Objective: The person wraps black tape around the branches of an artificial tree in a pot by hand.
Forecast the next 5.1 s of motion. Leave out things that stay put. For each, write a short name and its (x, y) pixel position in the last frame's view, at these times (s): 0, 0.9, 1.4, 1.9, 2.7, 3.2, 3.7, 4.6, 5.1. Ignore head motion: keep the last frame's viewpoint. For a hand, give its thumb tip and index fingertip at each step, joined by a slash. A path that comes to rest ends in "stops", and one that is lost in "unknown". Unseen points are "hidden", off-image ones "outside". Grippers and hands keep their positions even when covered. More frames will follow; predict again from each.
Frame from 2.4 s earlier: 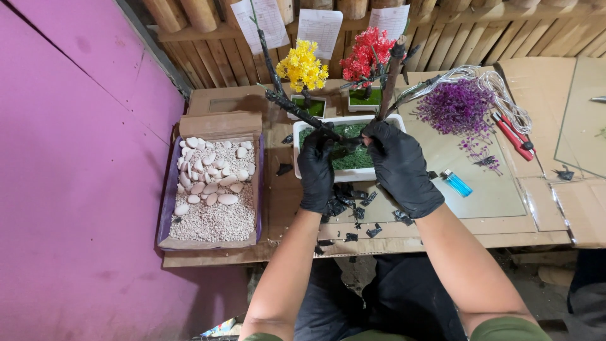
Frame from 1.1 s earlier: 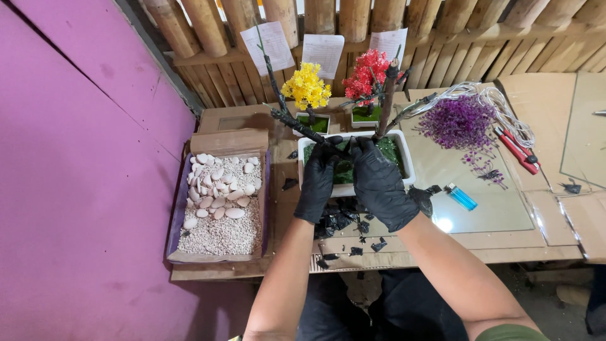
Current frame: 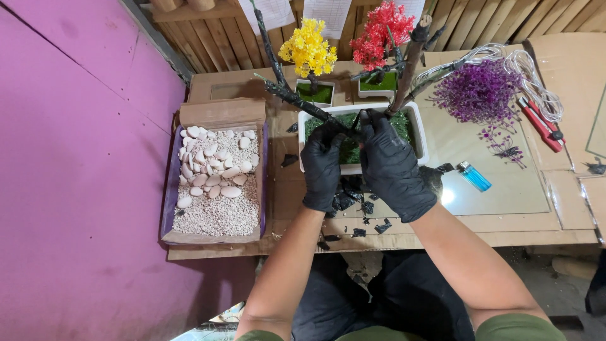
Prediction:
black tape strip: (351, 131) hidden hidden hidden (360, 178) (369, 192) (366, 199) (347, 152) (350, 139)
left hand: (343, 127)/(338, 125) (332, 167)/(334, 158) (331, 168)/(330, 160) (312, 164)/(324, 160) (356, 186)/(361, 176) (351, 200)/(355, 200) (351, 202)/(354, 194) (328, 146)/(331, 141) (331, 138)/(331, 133)
right hand: (364, 145)/(362, 114) (369, 205)/(368, 180) (370, 207)/(368, 181) (373, 203)/(371, 178) (386, 194)/(382, 173) (388, 203)/(389, 194) (377, 202)/(376, 187) (359, 153)/(364, 148) (365, 135)/(367, 133)

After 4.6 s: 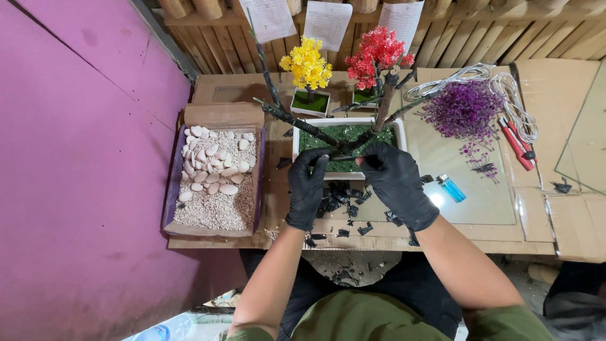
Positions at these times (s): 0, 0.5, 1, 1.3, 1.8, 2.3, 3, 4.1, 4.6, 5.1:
black tape strip: (343, 158) (346, 146) (348, 145) (348, 145) (352, 143) (347, 142) (346, 144) (341, 146) stops
left hand: (324, 151)/(328, 146) (328, 143)/(328, 138) (334, 135)/(328, 130) (332, 134)/(330, 128) (337, 135)/(333, 129) (338, 139)/(333, 130) (339, 140)/(334, 128) (338, 137)/(338, 138) (344, 140)/(339, 142) (340, 134)/(332, 120)
right hand: (354, 160)/(359, 156) (361, 144)/(363, 142) (361, 143)/(363, 139) (361, 138)/(364, 138) (367, 138)/(364, 134) (357, 150)/(353, 136) (355, 159)/(358, 132) (343, 151)/(346, 136) (344, 146)/(346, 140) (346, 146)/(347, 138)

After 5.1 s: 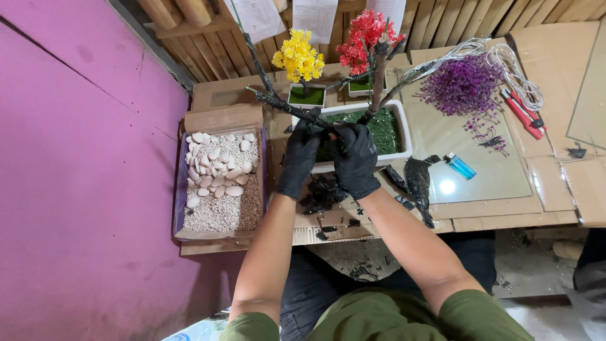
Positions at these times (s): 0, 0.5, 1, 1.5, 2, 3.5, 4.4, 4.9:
black tape strip: (327, 135) (329, 136) (328, 135) (321, 133) (326, 131) (341, 139) hidden hidden
left hand: (329, 122)/(320, 111) (326, 125)/(324, 122) (325, 139)/(324, 137) (313, 137)/(310, 126) (329, 124)/(322, 117) (341, 140)/(342, 150) (358, 92)/(349, 77) (358, 95)/(356, 84)
right hand: (335, 133)/(335, 124) (338, 131)/(339, 122) (337, 129)/(337, 120) (336, 127)/(336, 121) (337, 128)/(337, 122) (339, 130)/(339, 126) (340, 128)/(348, 119) (350, 118)/(349, 116)

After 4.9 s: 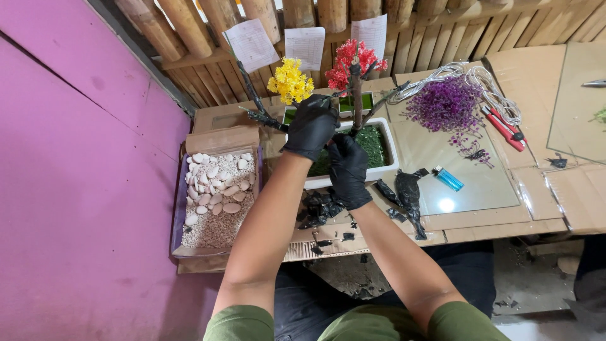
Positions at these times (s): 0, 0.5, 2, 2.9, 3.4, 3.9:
black tape strip: hidden (316, 156) (327, 141) (303, 164) (323, 196) (313, 203)
left hand: (338, 119)/(336, 109) (285, 156)/(295, 146) (323, 131)/(328, 125) (285, 175)/(286, 160) (308, 191)/(310, 180) (297, 196)/(300, 191)
right hand: (328, 139)/(328, 137) (328, 137)/(330, 134) (335, 144)/(332, 138) (342, 179)/(352, 156) (336, 208)/(339, 200) (354, 199)/(342, 189)

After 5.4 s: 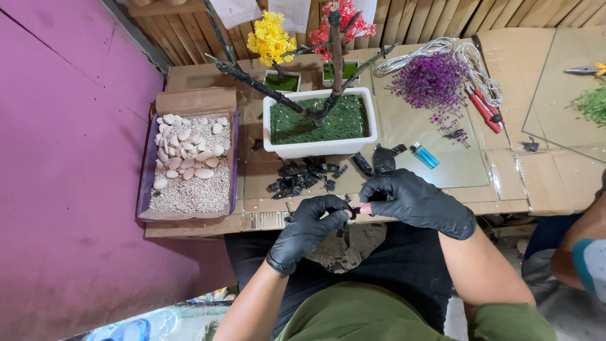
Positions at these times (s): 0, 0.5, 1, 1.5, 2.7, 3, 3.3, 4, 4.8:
black tape strip: (351, 212) (345, 204) (341, 202) (335, 196) (319, 125) (321, 123) (324, 121) (324, 115) (327, 115)
left hand: (353, 214)/(353, 214) (342, 196)/(346, 206) (323, 193)/(328, 183) (325, 180)/(328, 175) (308, 117)/(307, 116) (310, 115)/(309, 113) (313, 114)/(310, 113) (322, 115)/(317, 97) (332, 118)/(329, 103)
right hand: (360, 209)/(363, 205) (352, 198)/(343, 181) (334, 192)/(337, 193) (335, 196)/(335, 193) (327, 121)/(331, 117) (328, 116)/(333, 112) (330, 114)/(336, 112) (336, 106)/(341, 103) (340, 105)/(346, 103)

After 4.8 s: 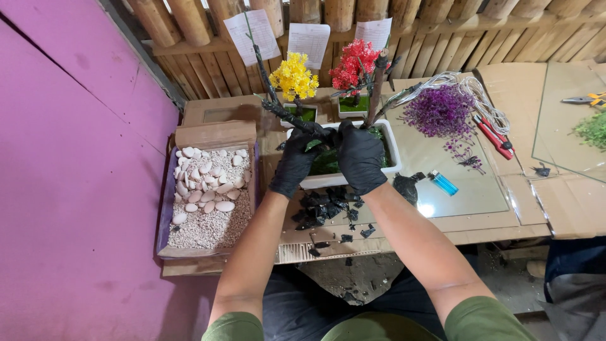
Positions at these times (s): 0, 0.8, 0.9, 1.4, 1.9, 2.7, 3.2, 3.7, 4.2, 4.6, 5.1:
black tape strip: (325, 144) (322, 148) (322, 148) (322, 155) (320, 160) (324, 159) (326, 161) (322, 166) (321, 167) (322, 172) (323, 171)
right hand: (337, 135)/(343, 133) (333, 136)/(338, 127) (337, 136)/(341, 126) (334, 184)/(340, 156) (325, 182)/(324, 179) (329, 178)/(321, 172) (331, 167)/(335, 154) (320, 152)/(321, 154) (315, 175)/(317, 176) (343, 172)/(344, 160) (321, 159)/(325, 156)

